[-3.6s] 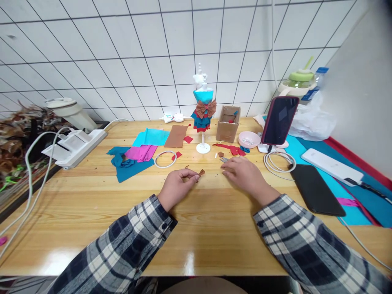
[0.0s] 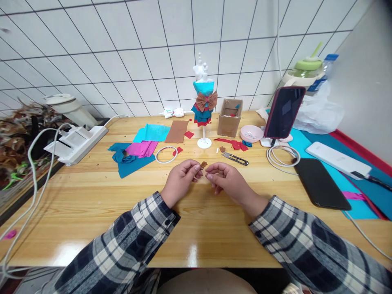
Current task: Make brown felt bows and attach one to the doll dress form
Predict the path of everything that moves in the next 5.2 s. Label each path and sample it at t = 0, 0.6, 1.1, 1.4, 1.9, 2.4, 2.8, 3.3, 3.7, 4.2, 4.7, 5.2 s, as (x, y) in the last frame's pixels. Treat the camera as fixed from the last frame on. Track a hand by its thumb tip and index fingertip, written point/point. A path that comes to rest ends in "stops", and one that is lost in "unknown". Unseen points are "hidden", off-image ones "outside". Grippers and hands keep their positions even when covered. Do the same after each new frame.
small brown felt piece: (203, 165) (214, 195) (212, 193) (206, 175) (209, 175) (209, 188) (209, 172) (209, 172) (209, 198) (213, 187) (208, 183) (209, 186)
left hand: (202, 166)/(203, 172) (207, 191)/(213, 193) (206, 192)/(210, 194) (202, 177)/(202, 181) (203, 174)/(205, 176) (204, 189)/(204, 190) (205, 177)/(203, 183) (208, 176)/(207, 180) (206, 195)/(206, 199) (206, 189)/(210, 190) (204, 186)/(206, 186) (209, 191)/(209, 195)
right hand: (207, 175)/(208, 173) (214, 187)/(211, 183) (212, 185)/(213, 186) (210, 181)/(211, 182) (212, 174)/(210, 176) (212, 185)/(213, 186) (211, 180)/(213, 183) (211, 175)/(210, 174) (210, 192)/(206, 186) (211, 178)/(214, 181) (211, 187)/(209, 184) (214, 191)/(206, 188)

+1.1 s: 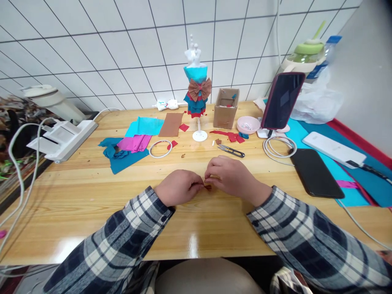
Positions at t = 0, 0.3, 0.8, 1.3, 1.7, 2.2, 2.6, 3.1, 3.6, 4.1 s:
small brown felt piece: (207, 187) (201, 169) (204, 168) (204, 182) (203, 166) (203, 166) (204, 191) (208, 181) (203, 176) (204, 180)
left hand: (202, 186)/(205, 188) (197, 171)/(197, 175) (197, 168)/(200, 169) (199, 182)/(199, 184) (200, 170)/(198, 177) (202, 169)/(202, 174) (201, 189)/(202, 193) (201, 183)/(205, 184) (199, 180)/(201, 180) (203, 184)/(204, 188)
right hand: (207, 179)/(208, 180) (204, 175)/(206, 176) (206, 168)/(205, 169) (207, 178)/(208, 179) (206, 174)/(208, 177) (205, 169)/(205, 168) (205, 186)/(201, 180) (205, 172)/(209, 174) (206, 181)/(204, 178) (208, 185)/(201, 182)

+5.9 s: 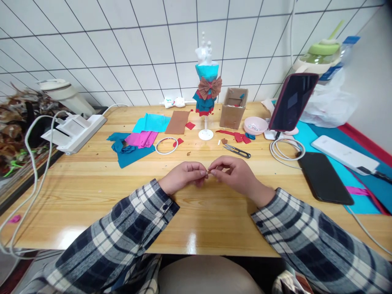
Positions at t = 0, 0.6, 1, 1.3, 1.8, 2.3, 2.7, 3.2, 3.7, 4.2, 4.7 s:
small brown felt piece: (207, 174) (210, 169) (208, 170) (206, 162) (202, 158) (204, 161) (207, 164) (207, 165) (207, 166) (204, 165) (208, 165)
black thread snips: (238, 151) (238, 151) (238, 151) (235, 149) (221, 159) (210, 162) (211, 164) (211, 164) (210, 167) (220, 161) (223, 159)
left hand: (209, 174)/(208, 179) (209, 171)/(209, 165) (208, 171)/(209, 171) (206, 165)/(206, 167) (203, 160)/(203, 162) (206, 162)/(205, 164) (208, 165)/(208, 167) (208, 166)/(208, 168) (209, 166)/(208, 169) (204, 163)/(208, 164) (205, 167)/(210, 165)
right hand: (211, 172)/(210, 171) (214, 169)/(210, 160) (217, 163)/(215, 156) (238, 152)/(241, 149) (226, 166)/(220, 160) (214, 165)/(212, 170) (212, 167)/(212, 171) (211, 166)/(212, 170) (211, 166)/(214, 171) (215, 154)/(211, 165) (212, 164)/(209, 167)

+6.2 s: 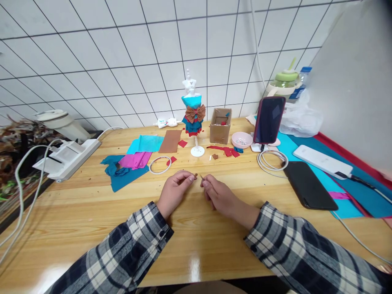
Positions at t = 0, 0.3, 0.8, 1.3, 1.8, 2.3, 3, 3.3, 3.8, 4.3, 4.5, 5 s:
small brown felt piece: (195, 176) (197, 177) (199, 179) (200, 180) (201, 180) (198, 173) (203, 180) (204, 179) (202, 183) stops
black thread snips: (203, 180) (201, 182) (201, 182) (203, 182) (203, 182) (216, 172) hidden hidden hidden hidden hidden (237, 183)
left hand: (195, 177)/(196, 180) (197, 178)/(197, 181) (198, 180)/(198, 183) (200, 181)/(200, 184) (200, 181)/(200, 183) (197, 178)/(199, 174) (202, 187)/(204, 180) (202, 186)/(207, 180) (201, 182)/(204, 181) (202, 183)/(202, 187) stops
right hand: (205, 181)/(205, 188) (200, 187)/(203, 194) (201, 186)/(204, 193) (202, 184)/(206, 192) (202, 182)/(206, 192) (210, 175)/(213, 177) (205, 180)/(205, 179) (206, 180)/(207, 181) (206, 182)/(206, 183) stops

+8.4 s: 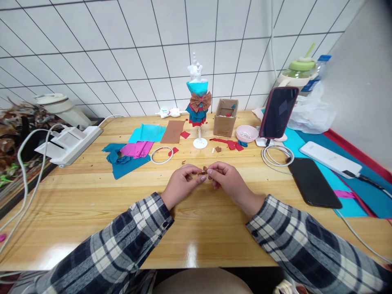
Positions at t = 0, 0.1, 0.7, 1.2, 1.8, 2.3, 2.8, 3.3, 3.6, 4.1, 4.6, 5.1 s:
small brown felt piece: (204, 171) (204, 171) (203, 179) (203, 186) (207, 182) (203, 176) (204, 176) (202, 178) (205, 171) (204, 178) stops
left hand: (206, 177)/(203, 175) (205, 175)/(203, 176) (205, 184)/(207, 185) (207, 188)/(208, 187) (208, 185)/(206, 182) (202, 174)/(201, 176) (204, 174)/(203, 175) (204, 173)/(201, 175) (204, 176)/(203, 173) (204, 180)/(205, 178) (203, 178)/(202, 180) (202, 179)/(202, 181)
right hand: (207, 171)/(208, 173) (205, 173)/(207, 174) (205, 179)/(203, 176) (204, 181)/(198, 182) (207, 179)/(207, 179) (206, 179)/(208, 179) (207, 176)/(207, 177) (206, 177)/(207, 179) (207, 173)/(209, 173) (206, 176)/(207, 175) (205, 176)/(205, 175) (232, 144)/(229, 142)

